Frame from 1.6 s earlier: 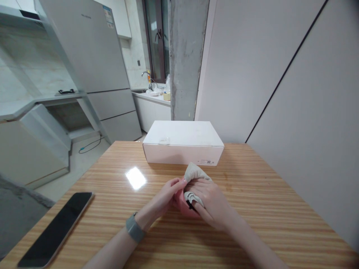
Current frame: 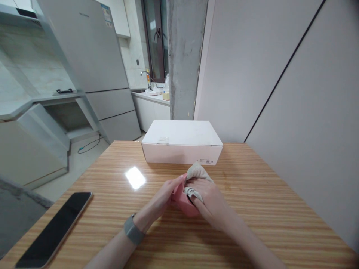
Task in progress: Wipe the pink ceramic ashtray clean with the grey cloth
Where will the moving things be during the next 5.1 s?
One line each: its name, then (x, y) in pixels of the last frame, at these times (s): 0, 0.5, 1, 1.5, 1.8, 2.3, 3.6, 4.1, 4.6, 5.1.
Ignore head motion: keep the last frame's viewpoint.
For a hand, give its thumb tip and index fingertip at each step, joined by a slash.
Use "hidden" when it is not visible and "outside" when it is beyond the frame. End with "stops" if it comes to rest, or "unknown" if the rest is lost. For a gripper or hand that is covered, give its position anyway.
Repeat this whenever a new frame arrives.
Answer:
pink ceramic ashtray: (184, 198) (186, 184) (181, 192) (182, 196) (183, 187) (178, 199) (182, 193) (183, 185) (188, 186) (191, 194)
grey cloth: (197, 178) (201, 172) (195, 175) (195, 177) (197, 173) (191, 179) (196, 175) (194, 173) (209, 169) (206, 173)
left hand: (184, 176)/(192, 181) (186, 179)/(191, 177) (185, 176)/(190, 181) (181, 175)/(192, 183) (186, 178)/(190, 178) (182, 175)/(186, 184) (179, 174)/(190, 179) (179, 172)/(184, 170) (173, 167)/(187, 171) (177, 171)/(189, 176)
right hand: (189, 193)/(185, 198) (193, 186)/(185, 185) (187, 199)/(177, 190) (190, 201)/(181, 197) (189, 192)/(180, 188) (184, 204)/(176, 196) (190, 200)/(180, 193) (195, 187)/(183, 176) (218, 159)/(203, 163) (206, 166)/(193, 172)

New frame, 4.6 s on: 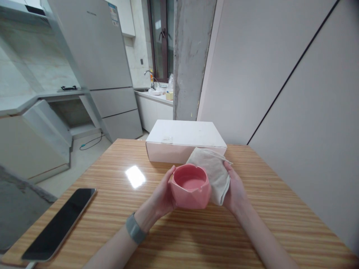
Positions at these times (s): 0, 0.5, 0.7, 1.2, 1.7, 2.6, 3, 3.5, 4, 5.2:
pink ceramic ashtray: (191, 187) (194, 194) (191, 189) (196, 188) (194, 188) (195, 191) (194, 192) (199, 189) (194, 186) (198, 188)
left hand: (176, 167)/(190, 171) (180, 171)/(193, 176) (178, 169)/(191, 174) (181, 174)/(194, 180) (182, 173)/(194, 177) (182, 173)/(197, 178) (182, 173)/(194, 174) (183, 177)/(197, 184) (182, 174)/(193, 176) (185, 178)/(196, 180)
right hand: (222, 161)/(207, 164) (210, 167)/(196, 173) (210, 167)/(198, 169) (211, 167)/(202, 167) (210, 168)/(201, 167) (209, 168)/(201, 169) (210, 168)/(201, 168) (213, 168)/(206, 166) stops

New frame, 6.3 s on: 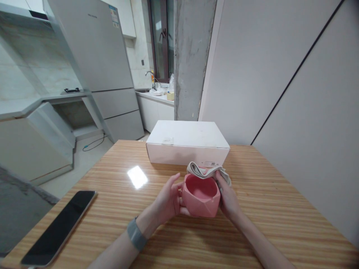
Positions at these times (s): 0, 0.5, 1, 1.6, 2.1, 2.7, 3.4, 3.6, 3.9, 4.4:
pink ceramic ashtray: (201, 196) (196, 189) (201, 198) (196, 186) (198, 195) (195, 187) (202, 198) (200, 199) (192, 185) (197, 192)
left hand: (183, 177)/(195, 186) (184, 177)/(191, 174) (192, 187)/(198, 180) (187, 179)/(185, 168) (184, 178)/(193, 181) (190, 184)/(184, 169) (190, 187)/(194, 179) (192, 191)/(195, 179) (193, 188)/(182, 168) (185, 179)/(189, 173)

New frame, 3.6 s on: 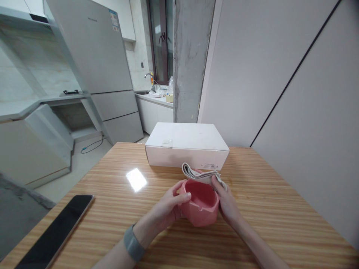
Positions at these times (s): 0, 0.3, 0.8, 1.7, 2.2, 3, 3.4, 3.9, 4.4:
pink ceramic ashtray: (200, 203) (192, 188) (197, 196) (193, 187) (197, 196) (192, 192) (189, 189) (190, 190) (188, 183)
grey cloth: (205, 177) (207, 176) (207, 178) (206, 178) (206, 177) (202, 176) (201, 175) (212, 173) (209, 177)
left hand: (191, 195)/(195, 182) (192, 191)/(181, 171) (184, 183)/(188, 176) (183, 179)/(188, 176) (190, 193)/(188, 176) (184, 184)/(187, 172) (191, 196)/(186, 169) (183, 184)/(186, 175) (174, 174)/(188, 175)
right hand: (210, 176)/(199, 170) (211, 176)/(203, 168) (211, 176)/(201, 170) (210, 178)/(202, 167) (211, 177)/(199, 168) (206, 176)/(194, 175) (202, 183)/(203, 164) (211, 173)/(207, 172) (209, 177)/(198, 174)

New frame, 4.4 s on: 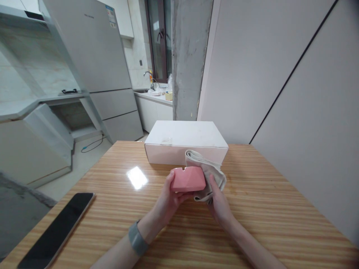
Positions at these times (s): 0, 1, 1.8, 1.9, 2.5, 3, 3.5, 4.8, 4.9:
left hand: (173, 171)/(187, 172) (175, 173)/(186, 173) (186, 182)/(181, 173) (185, 181)/(179, 173) (177, 174)/(179, 167) (179, 174)/(186, 171) (178, 173)/(180, 168) (183, 176)/(178, 167) (178, 173)/(179, 166)
right hand: (208, 173)/(198, 171) (212, 174)/(208, 168) (215, 170)/(205, 170) (215, 172)/(205, 170) (214, 171)/(205, 172) (213, 171)/(205, 171) (209, 174)/(203, 172) (213, 171)/(206, 169) (215, 169)/(208, 167)

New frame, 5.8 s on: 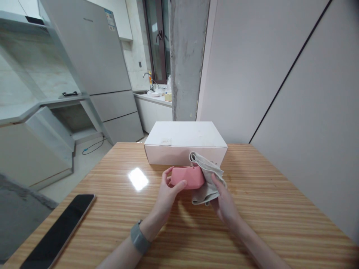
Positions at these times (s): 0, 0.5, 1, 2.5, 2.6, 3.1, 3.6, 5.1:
pink ceramic ashtray: (187, 178) (194, 176) (190, 180) (191, 181) (189, 180) (192, 178) (194, 186) (190, 184)
left hand: (184, 180)/(174, 168) (180, 177)/(178, 165) (188, 186)/(180, 167) (189, 186)/(177, 168) (188, 185)/(175, 168) (177, 173)/(179, 167) (187, 189)/(185, 171) (187, 184)/(180, 167)

